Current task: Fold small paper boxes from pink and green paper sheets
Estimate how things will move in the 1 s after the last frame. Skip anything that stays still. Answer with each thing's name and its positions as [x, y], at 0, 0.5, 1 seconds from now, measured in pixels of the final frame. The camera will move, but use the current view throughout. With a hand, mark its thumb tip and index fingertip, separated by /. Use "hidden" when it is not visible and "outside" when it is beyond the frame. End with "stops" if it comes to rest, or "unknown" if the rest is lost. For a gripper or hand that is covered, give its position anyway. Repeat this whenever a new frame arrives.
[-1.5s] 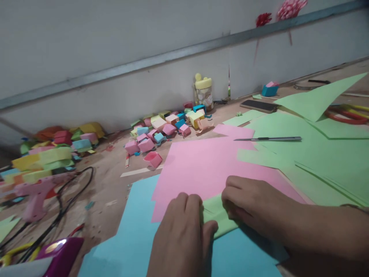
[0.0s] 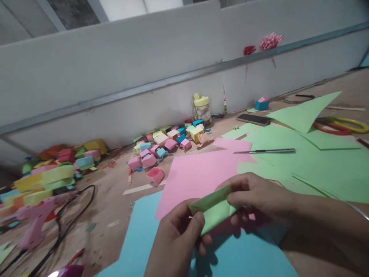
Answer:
left hand: [206, 212]/[209, 208] [205, 210]/[208, 210] [194, 200]/[209, 200]

